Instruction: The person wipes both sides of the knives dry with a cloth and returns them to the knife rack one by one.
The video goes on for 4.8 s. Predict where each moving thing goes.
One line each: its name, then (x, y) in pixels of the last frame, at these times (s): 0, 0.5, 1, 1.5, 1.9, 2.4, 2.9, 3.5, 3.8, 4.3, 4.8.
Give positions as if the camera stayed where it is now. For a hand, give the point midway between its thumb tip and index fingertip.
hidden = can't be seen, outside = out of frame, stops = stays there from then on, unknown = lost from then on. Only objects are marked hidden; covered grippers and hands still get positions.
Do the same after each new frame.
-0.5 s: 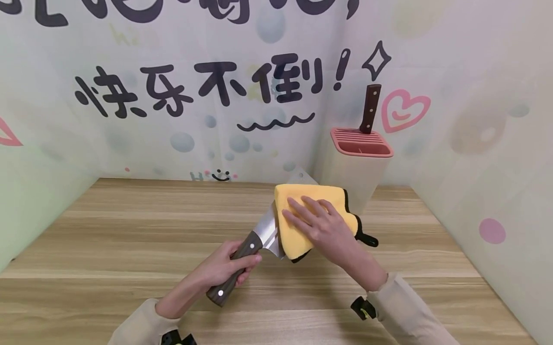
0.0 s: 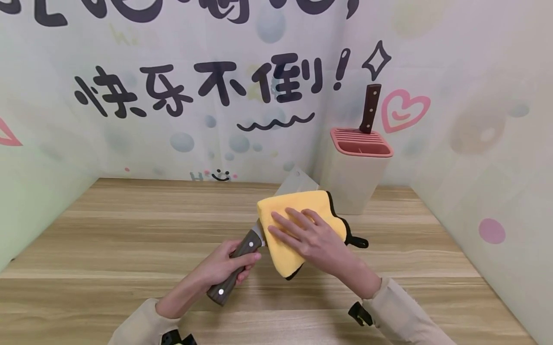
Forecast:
yellow cloth with black trim: (300, 228) (296, 229) (306, 222) (321, 210) (329, 204) (334, 202) (329, 205) (317, 215) (310, 222) (301, 229) (304, 224)
right hand: (281, 229) (277, 234) (290, 221) (305, 208) (313, 203) (317, 199) (312, 202) (299, 213) (291, 219) (284, 231) (287, 226)

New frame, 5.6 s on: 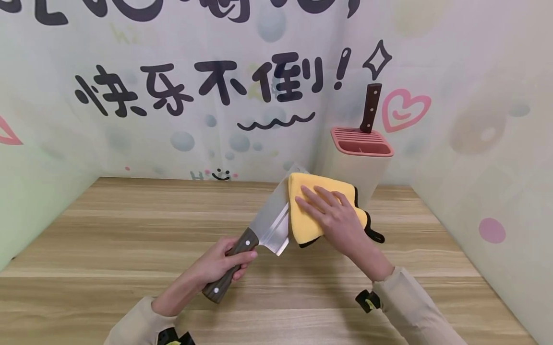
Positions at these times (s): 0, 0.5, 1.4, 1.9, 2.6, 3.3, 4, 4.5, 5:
steel cleaver with dark wooden handle: (266, 226) (266, 227) (265, 226) (262, 226) (254, 225) (254, 224) (261, 226) stops
yellow cloth with black trim: (323, 208) (333, 202) (323, 210) (308, 226) (299, 234) (301, 236) (316, 224) (329, 213) (333, 208)
right hand: (307, 204) (317, 199) (304, 209) (290, 224) (281, 237) (283, 241) (298, 223) (313, 212) (317, 207)

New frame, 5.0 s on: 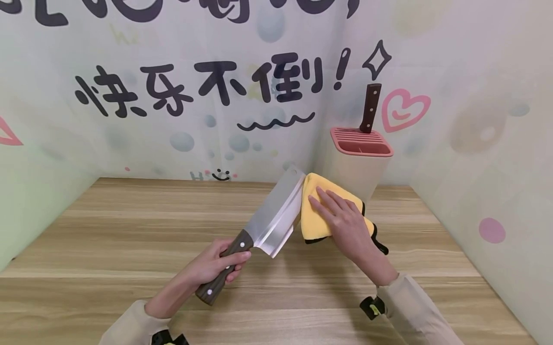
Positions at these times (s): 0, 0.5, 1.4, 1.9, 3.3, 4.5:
steel cleaver with dark wooden handle: (263, 228) (264, 232) (269, 240) (268, 239) (259, 239) (270, 239)
yellow cloth with black trim: (333, 208) (333, 208) (327, 205) (314, 216) (297, 223) (326, 200)
right hand: (317, 207) (316, 205) (309, 203) (293, 214) (278, 225) (310, 197)

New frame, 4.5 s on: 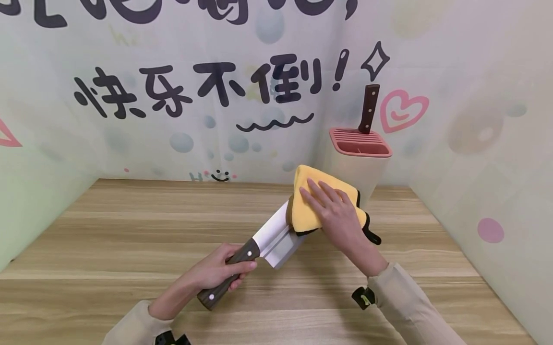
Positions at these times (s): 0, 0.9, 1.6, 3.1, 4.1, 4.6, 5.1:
yellow cloth with black trim: (325, 200) (324, 204) (305, 221) (300, 225) (323, 209) (325, 208) (320, 214)
right hand: (309, 197) (307, 199) (284, 218) (282, 225) (305, 208) (308, 205) (301, 212)

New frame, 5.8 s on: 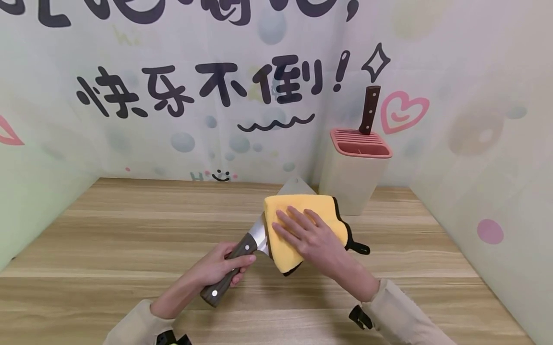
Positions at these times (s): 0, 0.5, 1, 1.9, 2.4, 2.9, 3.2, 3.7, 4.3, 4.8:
yellow cloth with black trim: (304, 229) (296, 235) (298, 234) (321, 216) (331, 210) (333, 208) (331, 210) (318, 221) (303, 234) (297, 239)
right hand: (285, 228) (277, 238) (279, 238) (304, 214) (314, 208) (317, 207) (314, 209) (300, 219) (284, 233) (278, 240)

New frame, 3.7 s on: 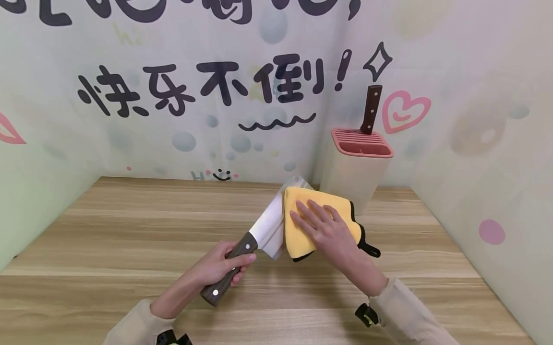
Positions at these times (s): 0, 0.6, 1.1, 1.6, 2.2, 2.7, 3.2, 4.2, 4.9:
steel cleaver with dark wooden handle: (266, 231) (261, 230) (253, 228) (256, 227) (265, 228) (266, 230) (267, 231) (266, 229) (258, 227)
yellow cloth with black trim: (319, 220) (304, 234) (297, 238) (301, 235) (314, 222) (327, 211) (334, 207) (319, 221) (303, 238)
right hand: (301, 219) (285, 233) (279, 240) (282, 238) (296, 221) (310, 210) (319, 204) (299, 218) (285, 238)

